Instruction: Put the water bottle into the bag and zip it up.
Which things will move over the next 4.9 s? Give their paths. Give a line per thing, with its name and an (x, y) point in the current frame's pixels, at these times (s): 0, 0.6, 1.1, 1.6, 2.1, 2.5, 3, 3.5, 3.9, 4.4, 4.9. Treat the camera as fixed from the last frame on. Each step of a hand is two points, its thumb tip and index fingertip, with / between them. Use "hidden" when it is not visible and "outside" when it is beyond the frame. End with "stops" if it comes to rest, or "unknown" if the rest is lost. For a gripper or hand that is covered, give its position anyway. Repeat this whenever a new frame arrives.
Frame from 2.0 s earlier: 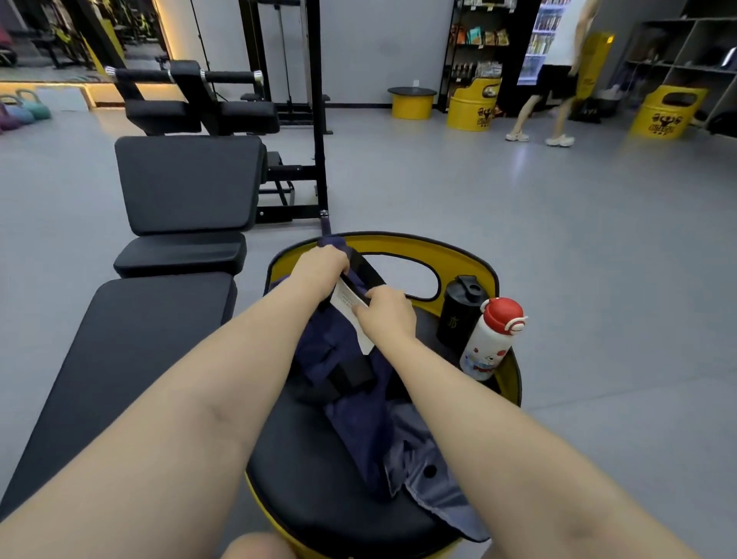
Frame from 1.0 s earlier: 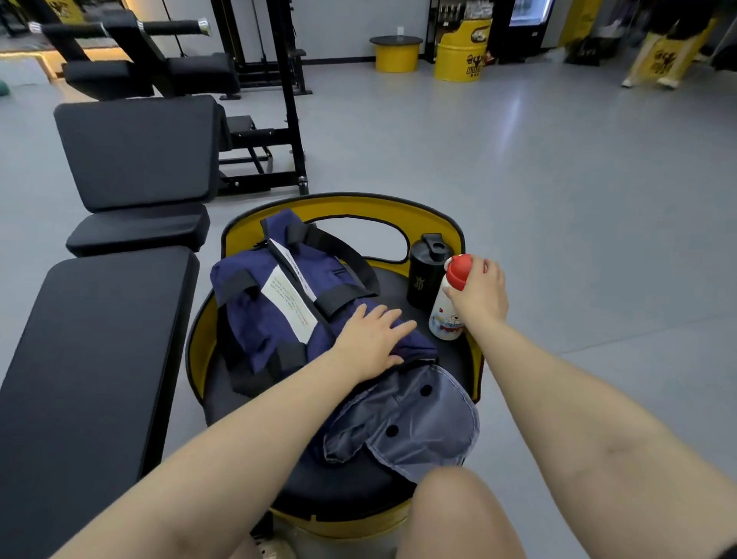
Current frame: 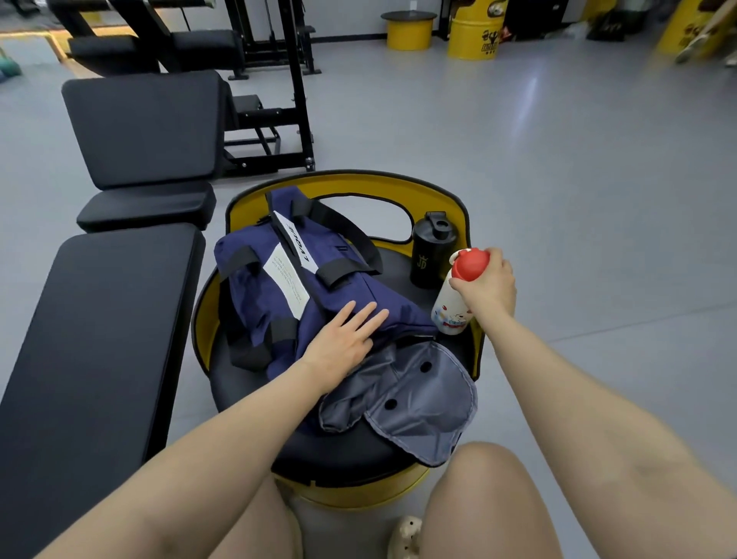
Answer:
navy duffel bag: (317, 294) (317, 304) (311, 299) (313, 293) (314, 284) (314, 283) (326, 277) (322, 293) (319, 290) (323, 285) (322, 283)
white water bottle with red cap: (458, 293) (447, 344) (418, 341) (420, 332) (406, 330) (404, 329) (407, 331) (410, 334) (407, 329) stops
black shaker bottle: (432, 249) (432, 249) (432, 249) (432, 249) (432, 249) (432, 249) (432, 249) (432, 249) (432, 249) (435, 239) (429, 234)
left hand: (355, 347)/(369, 332) (344, 371)/(350, 354) (351, 359)/(353, 343) (376, 321)/(369, 317) (393, 267)/(385, 270) (400, 277)/(399, 284) (416, 283)/(416, 292) (421, 297)/(412, 271) stops
right hand: (451, 278)/(485, 251) (432, 323)/(464, 279) (408, 329)/(442, 292) (407, 328)/(441, 290) (395, 325)/(408, 289) (389, 312)/(401, 293) (408, 291)/(421, 270) (422, 306)/(425, 283) (438, 273)/(449, 261) (428, 239)/(458, 224) (414, 240)/(450, 221)

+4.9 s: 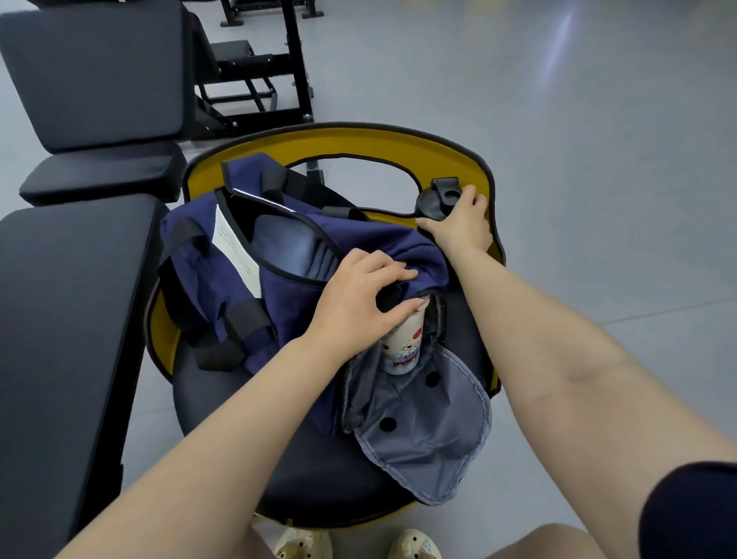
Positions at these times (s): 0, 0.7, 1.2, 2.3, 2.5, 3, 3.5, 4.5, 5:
navy duffel bag: (288, 282) (289, 287) (283, 297) (283, 310) (276, 309) (280, 304) (280, 306) (278, 323) (283, 317)
black shaker bottle: (440, 207) (473, 236) (491, 320) (399, 376) (391, 377) (389, 384) (374, 381) (373, 356) hidden
left hand: (423, 297)/(414, 270) (398, 322)/(410, 265) (379, 334)/(404, 269) (329, 357)/(333, 340) (303, 345)/(303, 342) (348, 358)/(329, 339) (321, 347)/(319, 342) (349, 370)/(346, 364) (351, 390)/(346, 386)
right hand: (420, 216)/(468, 190) (454, 234)/(507, 197) (472, 334)/(537, 274) (380, 408)/(439, 338) (368, 412)/(417, 341) (370, 415)/(418, 345) (377, 394)/(397, 339) (351, 368)/(360, 333) (396, 349)/(385, 346)

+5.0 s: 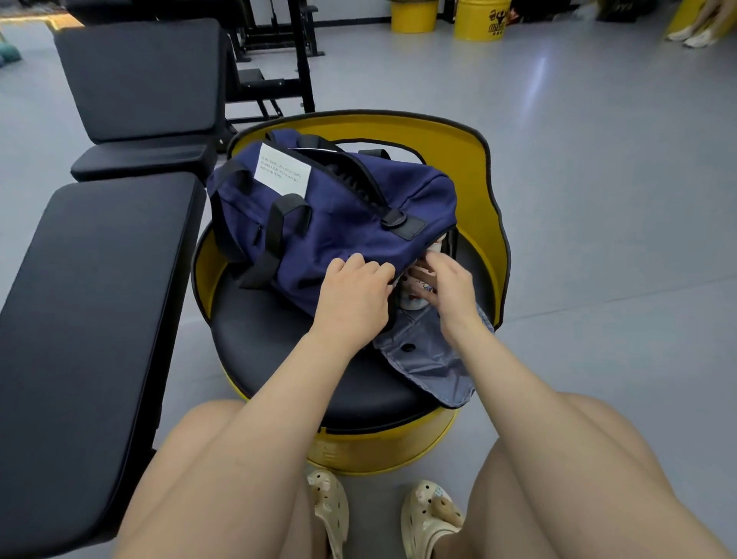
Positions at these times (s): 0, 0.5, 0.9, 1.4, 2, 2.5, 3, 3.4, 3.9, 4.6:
navy duffel bag: (332, 225) (332, 226) (331, 226) (319, 223) (323, 231) (315, 220) (317, 224) (304, 224) (305, 226) (311, 236)
left hand: (384, 287)/(380, 285) (393, 273)/(387, 235) (388, 284)/(387, 241) (331, 235)/(333, 192) (239, 154)/(244, 132) (242, 142)/(246, 151) (250, 145)/(253, 152) (235, 132)/(239, 142) (246, 141)/(246, 147) (248, 147)/(247, 149)
right hand: (419, 256)/(411, 254) (415, 256)/(419, 260) (411, 259)/(449, 234) (364, 210)/(377, 160) (286, 122)/(289, 100) (268, 108)/(266, 114) (271, 140)/(270, 148) (251, 146)/(244, 138) (263, 146)/(260, 146) (267, 149)/(263, 153)

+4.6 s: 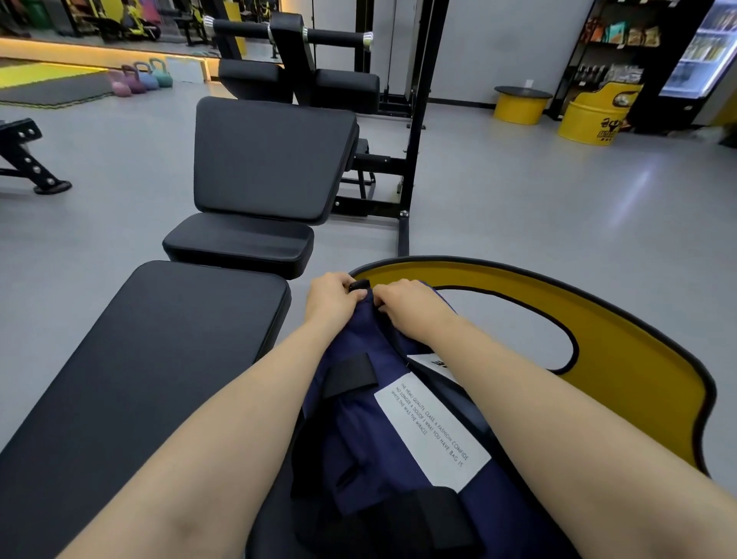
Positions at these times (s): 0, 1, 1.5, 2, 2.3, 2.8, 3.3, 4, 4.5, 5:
navy duffel bag: (415, 438) (455, 479) (441, 475) (462, 486) (472, 510) (476, 499) (478, 516) (482, 544) (470, 506) (483, 541)
left hand: (362, 289)/(359, 289) (412, 327)/(386, 362) (397, 369)/(405, 391) (430, 362)/(413, 404) (558, 466)/(511, 529) (507, 470)/(488, 477) outside outside outside outside
right hand: (387, 302)/(378, 301) (461, 360)/(441, 367) (470, 386)/(448, 386) (586, 492)/(562, 493) (584, 503)/(547, 489) outside outside outside outside outside

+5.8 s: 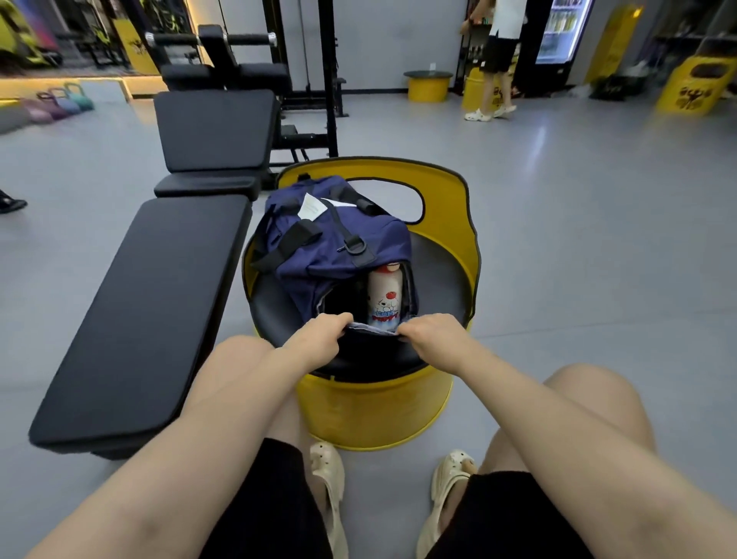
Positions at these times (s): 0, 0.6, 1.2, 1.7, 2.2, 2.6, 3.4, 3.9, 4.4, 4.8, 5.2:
left hand: (334, 332)/(344, 333) (360, 325)/(359, 310) (376, 282)/(387, 245) (374, 279)/(384, 251) (375, 275)/(379, 258) (368, 286)/(378, 258) (374, 271)/(385, 242) (377, 295)/(379, 275) (387, 271)/(378, 279) (367, 265)/(363, 284) (312, 288)/(313, 309)
right hand: (407, 332)/(397, 331) (390, 296)/(385, 294) (384, 272)/(384, 270) (391, 284)/(404, 281) (396, 326)/(412, 319) (403, 328)/(407, 331) (401, 280)/(395, 285) (398, 273)/(388, 281) (390, 283)/(398, 281) (392, 272)/(397, 278) (401, 272)/(405, 280)

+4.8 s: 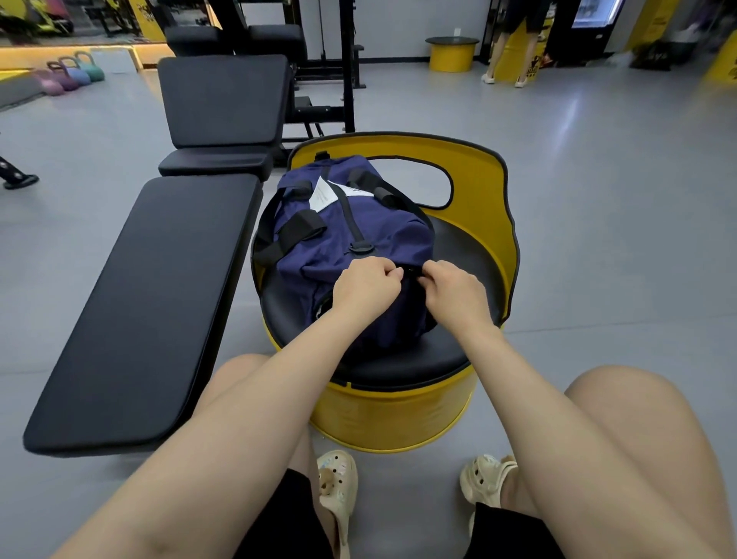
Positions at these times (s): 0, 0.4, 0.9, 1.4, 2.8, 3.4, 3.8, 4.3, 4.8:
navy duffel bag: (349, 242) (349, 249) (341, 246) (338, 250) (342, 246) (353, 238) (366, 248) (378, 248) (377, 255)
left hand: (394, 265)/(389, 288) (329, 290)/(330, 315) (329, 299)/(330, 315) (313, 312)/(313, 328) (294, 274)/(308, 227) (349, 280)/(352, 281) (438, 271)/(441, 274) (372, 219)/(376, 200) (362, 246)/(362, 222)
right hand: (422, 273)/(428, 279) (433, 272)/(437, 282) (341, 280)/(349, 309) (352, 288)/(347, 306) (396, 254)/(412, 283) (399, 250)/(434, 257) (468, 232)/(480, 223) (411, 203)/(413, 186) (392, 237)/(397, 212)

